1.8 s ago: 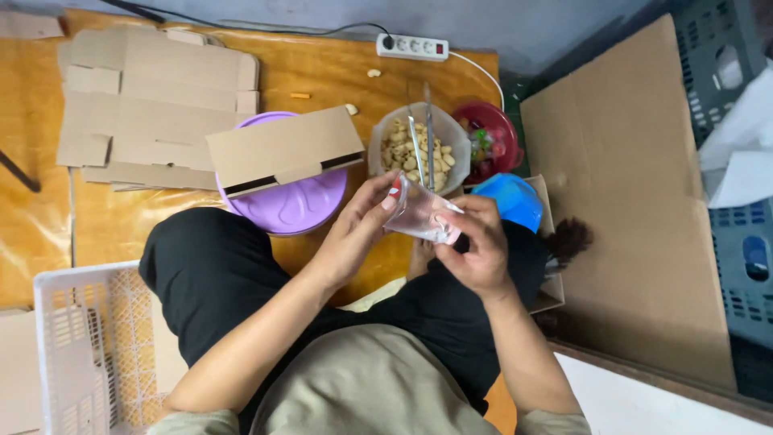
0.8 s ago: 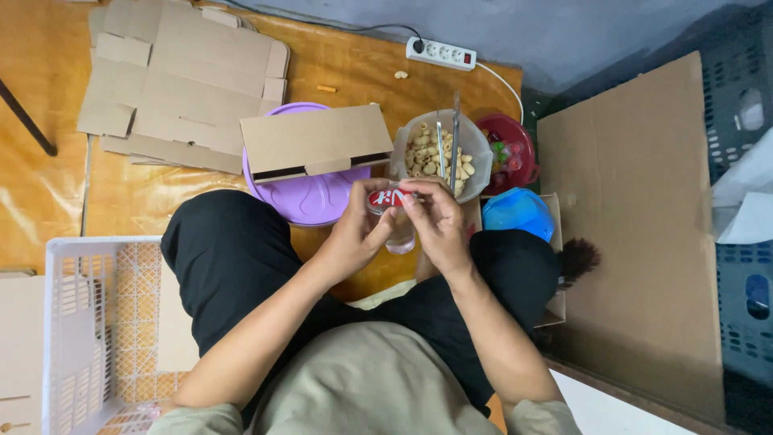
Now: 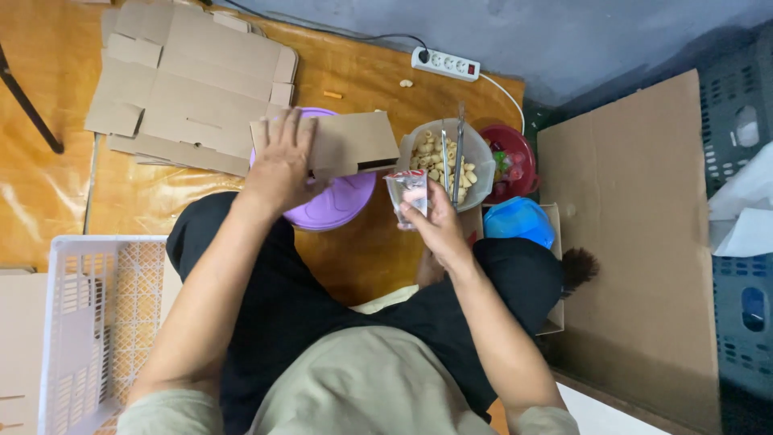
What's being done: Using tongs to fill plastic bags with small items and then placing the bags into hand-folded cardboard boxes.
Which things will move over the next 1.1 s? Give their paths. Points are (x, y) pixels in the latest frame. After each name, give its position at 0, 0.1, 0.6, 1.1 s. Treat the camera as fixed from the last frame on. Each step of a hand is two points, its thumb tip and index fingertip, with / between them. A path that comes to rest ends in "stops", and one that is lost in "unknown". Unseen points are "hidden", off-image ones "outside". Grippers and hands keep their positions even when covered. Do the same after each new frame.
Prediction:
clear plastic water cup with red label: (409, 197) (413, 195) (385, 176) hidden
left hand: (331, 186)/(313, 119) (304, 185)/(300, 124) (287, 151)/(297, 134) (287, 147)/(296, 133)
right hand: (402, 207)/(418, 176) (406, 206)/(423, 172) (382, 198)/(389, 155) (368, 178)/(369, 163)

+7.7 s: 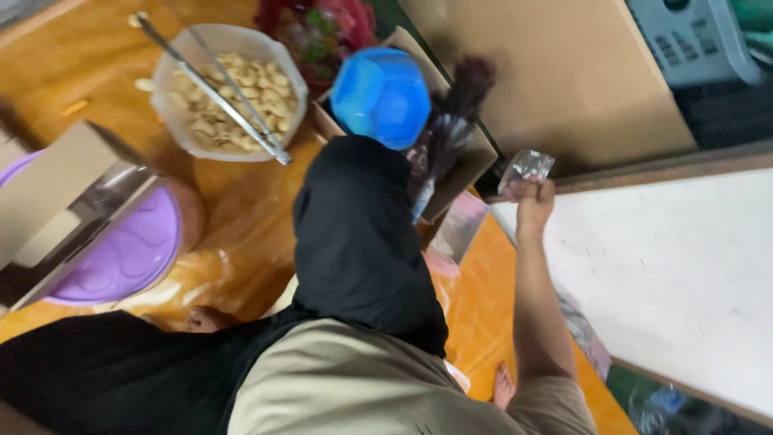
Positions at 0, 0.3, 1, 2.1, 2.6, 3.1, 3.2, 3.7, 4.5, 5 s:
small clear plastic bag: (527, 170) (401, 78) (51, 106) (66, 69) (89, 92) (101, 71) (101, 73) (116, 89) (80, 106) (82, 93)
metal tongs: (223, 94) (223, 94) (223, 94) (223, 94) (223, 94) (223, 94) (223, 94) (223, 94) (182, 52) (211, 71)
right hand: (531, 179)/(527, 180) (412, 112)/(394, 97) (68, 59)/(58, 47) (101, 100)/(87, 85) (95, 82)/(99, 73) (135, 74)/(126, 46) (133, 90)/(120, 67) (100, 32)/(140, 30) (221, 102)/(250, 76) (248, 79)/(253, 53)

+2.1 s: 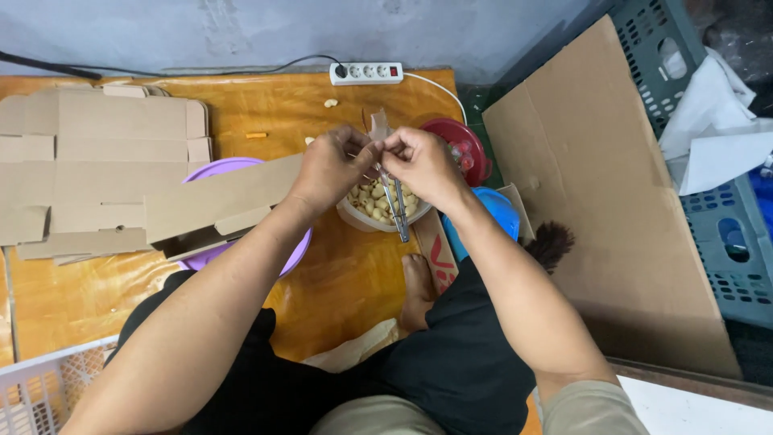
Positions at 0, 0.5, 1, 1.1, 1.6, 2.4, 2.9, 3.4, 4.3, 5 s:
small clear plastic bag: (378, 139) (375, 154) (377, 144) (376, 144) (371, 155) (347, 155) (350, 148) (357, 154) (360, 169) (363, 172)
metal tongs: (394, 196) (394, 196) (394, 196) (394, 196) (394, 196) (402, 148) (413, 165) (410, 163) (432, 175) (423, 182)
left hand: (375, 147)/(372, 151) (367, 144)/(369, 157) (359, 157)/(351, 143) (359, 158)/(354, 137) (359, 140)/(352, 145) (330, 132)/(335, 134) (323, 126)/(321, 141) (333, 129)/(332, 144) (345, 141)/(344, 153) (345, 152)/(346, 156)
right hand: (379, 161)/(377, 150) (383, 150)/(384, 146) (398, 154)/(403, 138) (390, 161)/(392, 147) (400, 127)/(402, 131) (415, 186)/(432, 178) (440, 181)/(445, 166) (437, 178)/(439, 166) (481, 198)/(477, 173) (467, 211)/(465, 188)

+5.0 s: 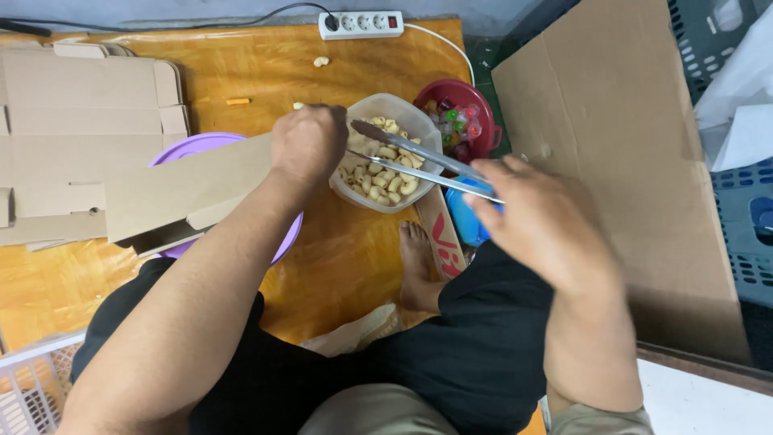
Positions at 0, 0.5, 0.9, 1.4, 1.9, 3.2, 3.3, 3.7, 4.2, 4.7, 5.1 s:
small clear plastic bag: (356, 145) (348, 130) (341, 130) (343, 130) (347, 136) (345, 124) (344, 123) (339, 126) (341, 130) stops
metal tongs: (425, 163) (430, 144) (397, 138) (395, 139) (459, 126) (432, 146) (422, 145) (405, 144) (407, 147) (408, 152) (417, 146)
left hand: (335, 121)/(336, 126) (321, 103)/(325, 113) (317, 99)/(321, 107) (320, 100)/(322, 111) (325, 107)/(329, 120) (322, 95)/(322, 114) (318, 94)/(320, 112) (313, 97)/(313, 119) (313, 104)/(313, 122) (317, 104)/(320, 122) (321, 104)/(327, 113)
right hand: (476, 200)/(475, 170) (459, 163)/(465, 138) (435, 157)/(435, 133) (430, 155)/(428, 139) (504, 148)/(508, 126) (471, 165)/(475, 137) (457, 163)/(458, 137) (431, 157)/(440, 141) (433, 157)/(441, 156) (435, 163)/(441, 159) (448, 158)/(454, 150)

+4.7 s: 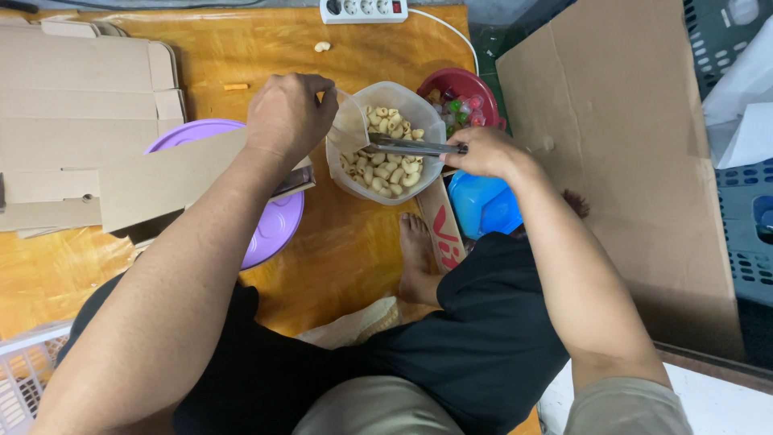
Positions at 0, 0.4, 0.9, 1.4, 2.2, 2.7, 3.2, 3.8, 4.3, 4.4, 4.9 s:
small clear plastic bag: (348, 122) (348, 123) (349, 125) (353, 128) (358, 127) (353, 123) (353, 127) (356, 131) (367, 143) (367, 143) (378, 117)
metal tongs: (415, 146) (426, 140) (415, 134) (457, 114) (494, 133) (442, 130) (434, 124) (459, 131) (494, 165) (483, 166) (498, 141)
left hand: (322, 94)/(325, 113) (326, 94)/(331, 104) (326, 95)/(330, 110) (331, 94)/(334, 108) (337, 93)/(343, 106) (333, 90)/(341, 103) (333, 95)/(339, 100) (336, 96)/(340, 106) (354, 108)/(356, 113) (354, 108)/(357, 120) (356, 88)/(357, 107)
right hand: (441, 157)/(446, 153) (455, 153)/(459, 144) (441, 149)/(446, 129) (497, 138)/(492, 121) (547, 174)/(540, 138) (477, 150)/(473, 124) (465, 138)/(462, 120) (490, 145)/(490, 129) (553, 200)/(543, 165) (543, 198)/(531, 159) (532, 172)/(537, 138)

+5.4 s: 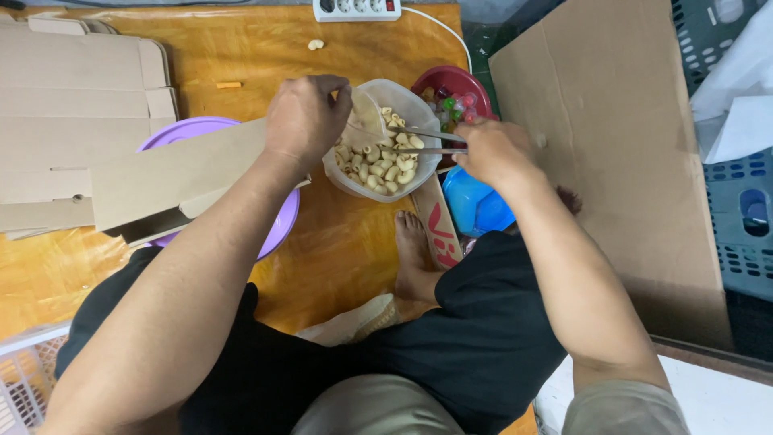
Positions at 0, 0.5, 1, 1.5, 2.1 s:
metal tongs: (429, 143) (418, 144) (491, 123) (468, 156) (466, 152)
pale macaroni-shaped snack piece: hidden hidden (390, 98) (369, 128) (371, 121)
left hand: (344, 88)/(349, 91) (341, 95)/(348, 105) (335, 98)/(339, 111) (342, 102)/(348, 112) (343, 101)/(348, 113)
right hand: (455, 155)/(457, 135) (450, 152)/(452, 144) (539, 157)/(536, 129) (522, 188)/(515, 153) (521, 187)/(516, 150)

